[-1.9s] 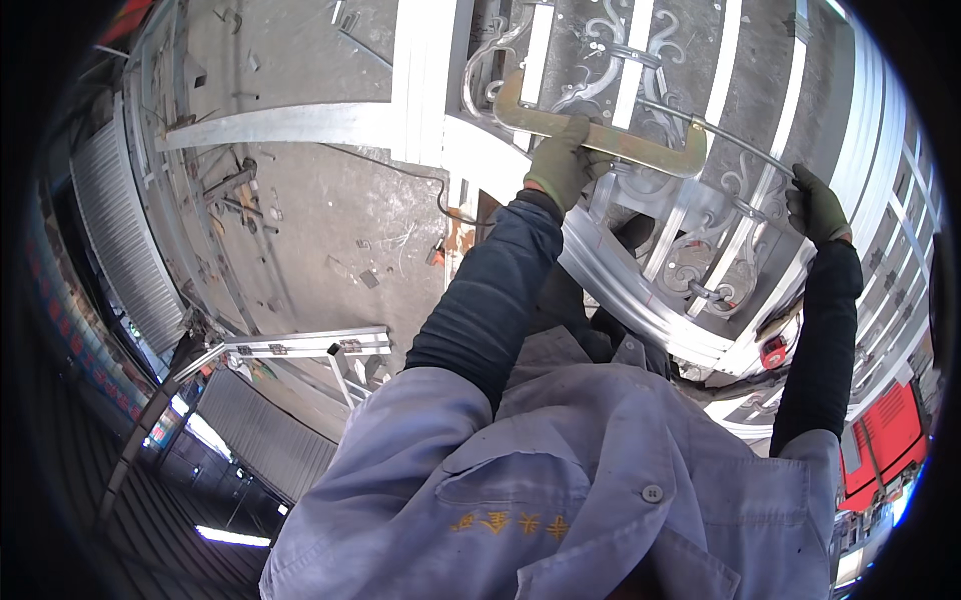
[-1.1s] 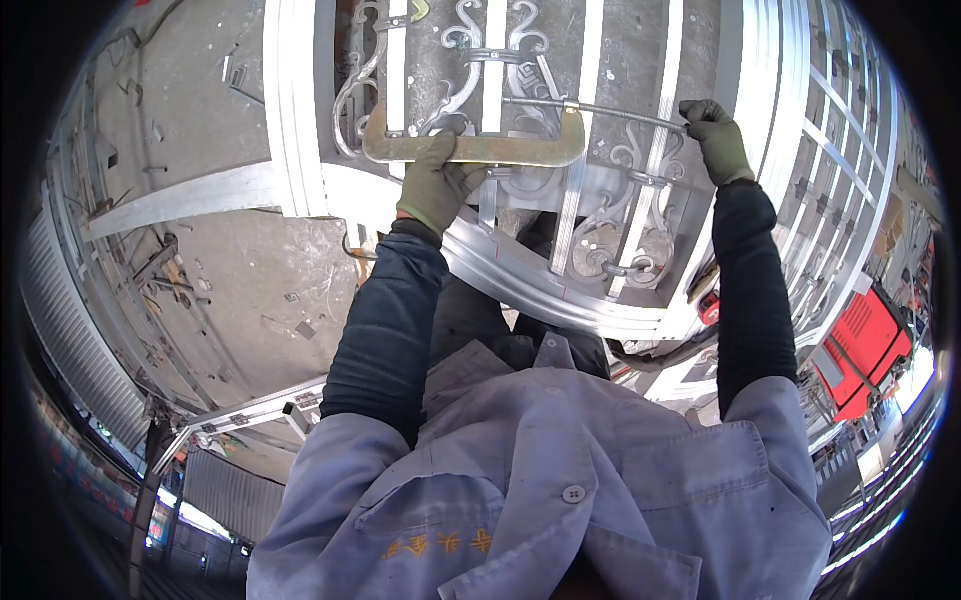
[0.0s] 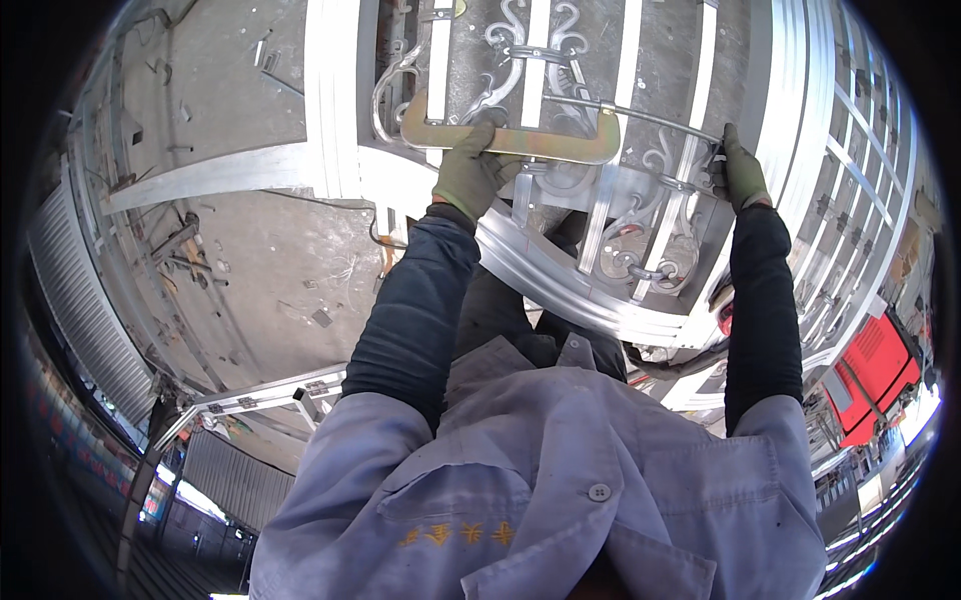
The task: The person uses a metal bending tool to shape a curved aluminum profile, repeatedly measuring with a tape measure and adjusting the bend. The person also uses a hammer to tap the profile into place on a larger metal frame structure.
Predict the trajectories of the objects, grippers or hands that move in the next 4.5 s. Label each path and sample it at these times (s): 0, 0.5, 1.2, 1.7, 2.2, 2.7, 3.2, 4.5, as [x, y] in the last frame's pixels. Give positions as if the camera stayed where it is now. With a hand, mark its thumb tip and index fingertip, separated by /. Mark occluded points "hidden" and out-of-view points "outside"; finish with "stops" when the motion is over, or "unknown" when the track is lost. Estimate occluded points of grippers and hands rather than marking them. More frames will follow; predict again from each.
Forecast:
brass-colored C-clamp: [514, 142] [514, 139] [515, 137] [517, 126] [518, 124] [517, 125] [515, 126] [499, 204]
left hand: [483, 124]/[501, 120] [481, 124]/[499, 119] [478, 116]/[495, 117] [483, 108]/[499, 112] [482, 102]/[496, 105] [511, 118]/[514, 116] [475, 105]/[489, 107] [476, 182]/[496, 186]
right hand: [727, 126]/[712, 154] [722, 130]/[718, 147] [727, 135]/[709, 147] [707, 162]/[708, 163] [722, 150]/[721, 134] [735, 127]/[730, 146] [737, 152]/[736, 166] [689, 246]/[682, 249]

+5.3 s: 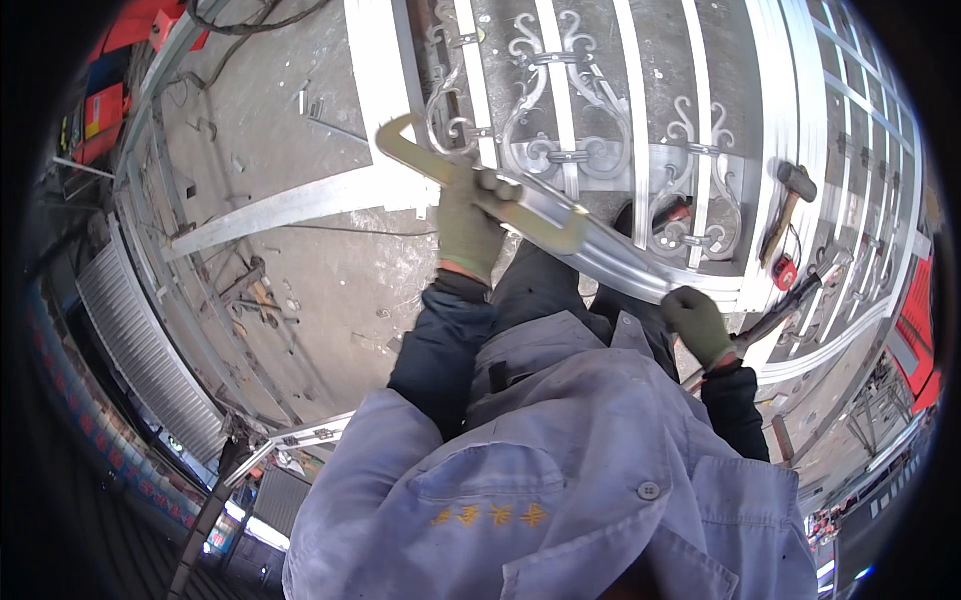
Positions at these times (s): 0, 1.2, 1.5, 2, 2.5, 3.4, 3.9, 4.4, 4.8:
brass-colored C-clamp: [483, 192] [506, 204] [508, 211] [406, 108] [487, 208] [552, 181] stops
left hand: [463, 160]/[481, 157] [523, 209]/[518, 199] [523, 214]/[515, 208] [430, 157]/[435, 149] [459, 192]/[476, 182] [540, 166]/[556, 166] stops
right hand: [669, 298]/[668, 307] [591, 192]/[585, 200] [595, 191]/[587, 200] [633, 217]/[617, 228] [692, 206]/[683, 204] [728, 145]/[724, 145] [730, 148]/[725, 138] [731, 142]/[726, 142] [731, 153]/[726, 147]

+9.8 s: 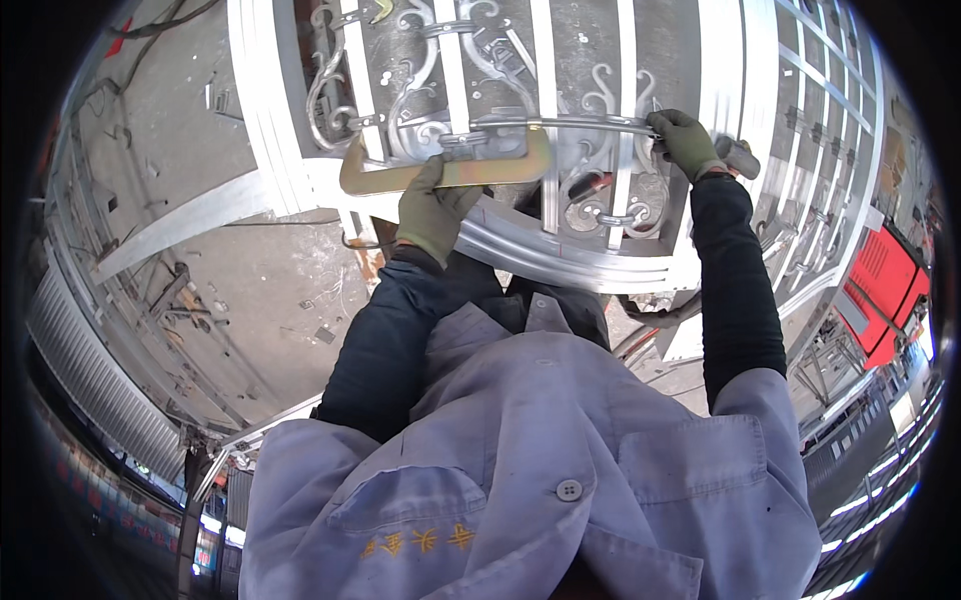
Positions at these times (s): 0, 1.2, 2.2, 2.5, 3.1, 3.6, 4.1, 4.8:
right hand: [651, 114]/[647, 120] [660, 148]/[660, 122] [665, 145]/[673, 153] [663, 143]/[662, 121] [650, 89]/[656, 122] [651, 105]/[649, 124] [656, 147]/[650, 169] [660, 145]/[668, 146]

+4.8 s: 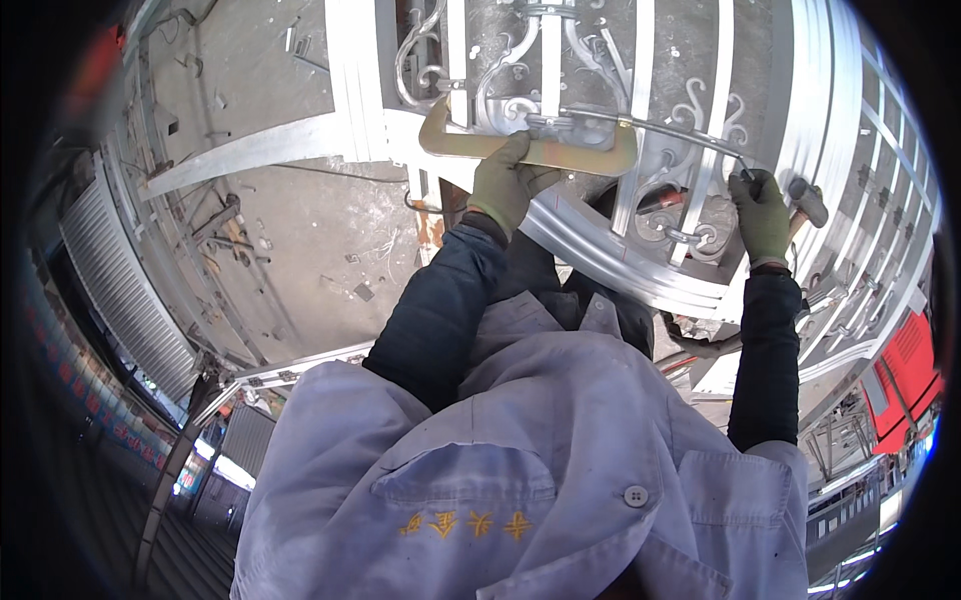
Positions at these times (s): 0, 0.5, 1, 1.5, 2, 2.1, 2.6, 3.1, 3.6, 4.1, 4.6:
left hand: [517, 133]/[536, 134] [476, 132]/[493, 138] [478, 130]/[493, 136] [479, 133]/[494, 137] [466, 136]/[485, 141] [463, 137]/[483, 141] [474, 133]/[488, 140] [473, 132]/[483, 137] [481, 132]/[494, 137] stops
right hand: [737, 170]/[744, 173] [742, 164]/[738, 143] [733, 117]/[729, 136] [733, 128]/[733, 154] [734, 134]/[730, 153] [731, 139]/[731, 150] [733, 160]/[733, 140] [731, 166]/[731, 182] [736, 170]/[747, 159] [737, 138]/[733, 147] [748, 137]/[734, 149]

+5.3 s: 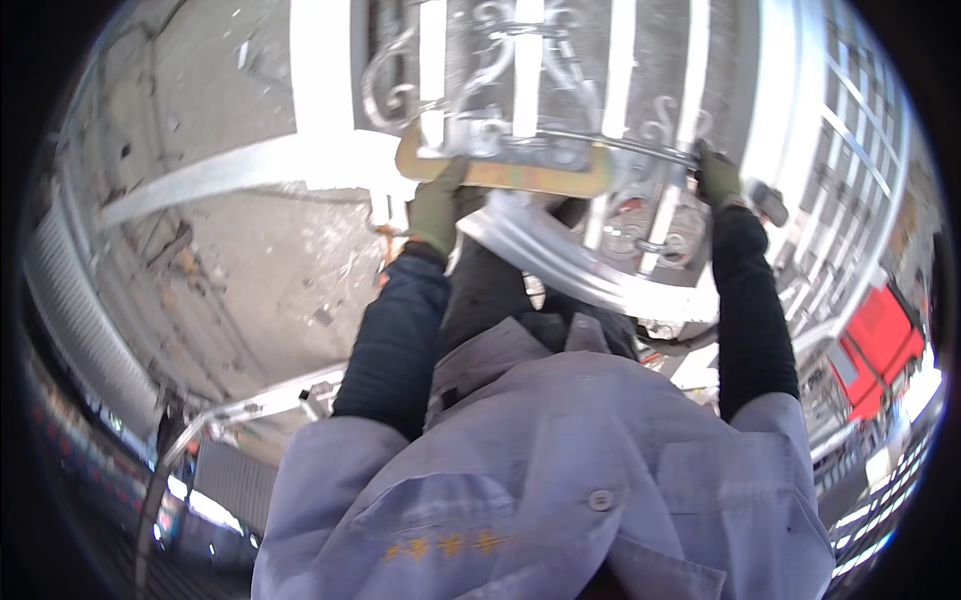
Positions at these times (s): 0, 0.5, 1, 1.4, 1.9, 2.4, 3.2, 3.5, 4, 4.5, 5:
wooden-handled hammer: [767, 207] [756, 222] [616, 264] [584, 250] [591, 248] [576, 235] [734, 266] [724, 258] stops
red tape measure: [738, 282] [738, 282] [738, 282] [738, 282] [738, 282] [738, 282] [738, 282] [738, 282] [767, 300] [579, 331] [626, 163]
left hand: [456, 160]/[469, 163] [448, 153]/[462, 155] [449, 150]/[460, 156] [455, 149]/[468, 158] [456, 150]/[473, 159] [459, 149]/[474, 158] [370, 225]/[382, 236] [385, 292]/[397, 298] [483, 284]/[489, 276] [569, 304]/[566, 291] [448, 130]/[445, 125]
right hand: [696, 136]/[690, 161] [735, 224]/[744, 234] [577, 293]/[600, 254] [566, 262]/[588, 243] [561, 255]/[579, 240] [537, 242]/[557, 223] [713, 271]/[721, 266] [714, 273]/[737, 249] [755, 298]/[756, 274] [560, 358]/[565, 283] [614, 154]/[616, 147]

